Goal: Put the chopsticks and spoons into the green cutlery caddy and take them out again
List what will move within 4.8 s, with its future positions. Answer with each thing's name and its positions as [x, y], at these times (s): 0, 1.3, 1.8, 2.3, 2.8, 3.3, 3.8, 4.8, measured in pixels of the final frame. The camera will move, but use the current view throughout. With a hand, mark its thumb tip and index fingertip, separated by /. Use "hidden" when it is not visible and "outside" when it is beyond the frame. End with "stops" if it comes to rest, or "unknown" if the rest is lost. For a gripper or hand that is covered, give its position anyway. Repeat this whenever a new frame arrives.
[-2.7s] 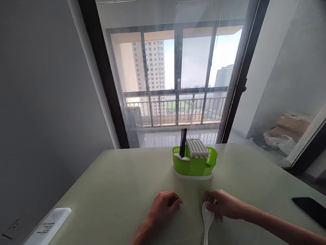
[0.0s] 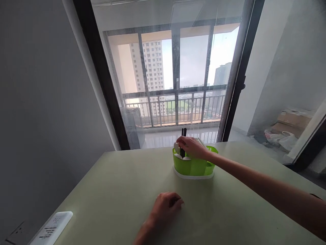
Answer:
green cutlery caddy: [195, 163] [228, 154] [232, 150] stops
bunch of black chopsticks: [183, 144] [218, 135] [220, 134] stops
white soup spoon: [177, 148] [211, 140] [213, 138] stops
bunch of white soup spoons: [180, 155] [216, 145] [219, 143] stops
left hand: [181, 201]/[184, 206] [183, 200]/[184, 205] [180, 190]/[181, 198] [172, 184]/[171, 186] [170, 183]/[170, 188] [166, 178]/[166, 184] [165, 179]/[166, 185] [167, 180]/[167, 186]
right hand: [180, 143]/[177, 143] [213, 134]/[213, 137] [199, 174]/[198, 179] [201, 173]/[201, 180] stops

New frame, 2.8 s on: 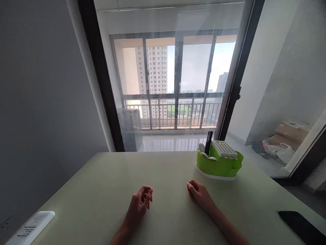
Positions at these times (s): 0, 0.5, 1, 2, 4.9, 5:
green cutlery caddy: [219, 162] [219, 162] [219, 162] [219, 162] hidden [197, 162]
bunch of black chopsticks: [208, 144] [208, 144] [208, 144] [208, 144] hidden [187, 145]
white soup spoon: [202, 148] [202, 148] [202, 148] [202, 148] hidden [181, 149]
bunch of white soup spoons: [205, 154] [205, 154] [205, 154] [205, 154] hidden [182, 154]
left hand: [154, 191]/[153, 196] [150, 186]/[150, 191] [150, 186]/[150, 191] [151, 187]/[152, 194] [154, 190]/[154, 197] [154, 189]/[155, 196]

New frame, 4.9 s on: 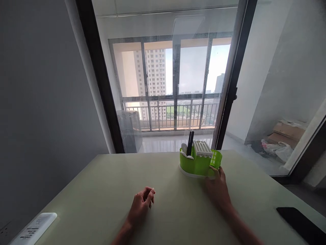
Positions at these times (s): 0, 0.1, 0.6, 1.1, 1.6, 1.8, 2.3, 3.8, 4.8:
green cutlery caddy: hidden [197, 162] [181, 171] [173, 175] stops
bunch of black chopsticks: hidden [186, 145] [170, 153] [162, 157] [162, 157] [162, 157] [162, 158] hidden [83, 242]
white soup spoon: hidden [181, 149] [164, 156] [156, 161] [162, 160] stops
bunch of white soup spoons: hidden [182, 153] [164, 163] [155, 169] stops
left hand: [155, 189]/[155, 197] [155, 189]/[156, 196] [155, 189]/[156, 196] [149, 186]/[151, 192] [141, 181]/[142, 185] [139, 162]/[139, 162] [168, 144]/[164, 143] unknown

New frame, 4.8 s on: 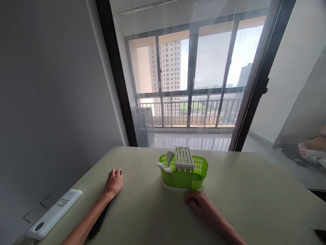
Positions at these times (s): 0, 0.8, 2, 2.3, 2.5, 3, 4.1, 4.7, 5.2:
bunch of black chopsticks: [101, 216] [120, 191] stops
bunch of white soup spoons: [166, 165] [166, 165] [171, 162] [169, 162] [167, 161] [166, 160] [169, 151] [163, 130] [134, 162]
left hand: [122, 174]/[123, 173] [170, 175]/[168, 156] [178, 171]/[176, 155] [176, 170]/[173, 155] [173, 168]/[169, 154] [172, 164]/[169, 158] [170, 143]/[164, 147] [161, 117]/[157, 124] [137, 145]/[131, 153]

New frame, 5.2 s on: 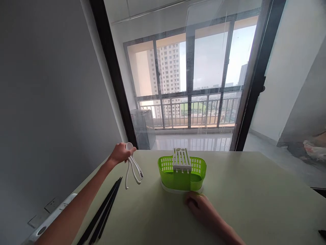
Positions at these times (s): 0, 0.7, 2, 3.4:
green cutlery caddy: [182, 172] [182, 172] [182, 172] [133, 161]
bunch of white soup spoons: [132, 165] [129, 201] [129, 205] [129, 205]
left hand: [135, 148]/[129, 156] [140, 183]/[132, 186] [152, 166]/[149, 163] [131, 153]/[132, 146]

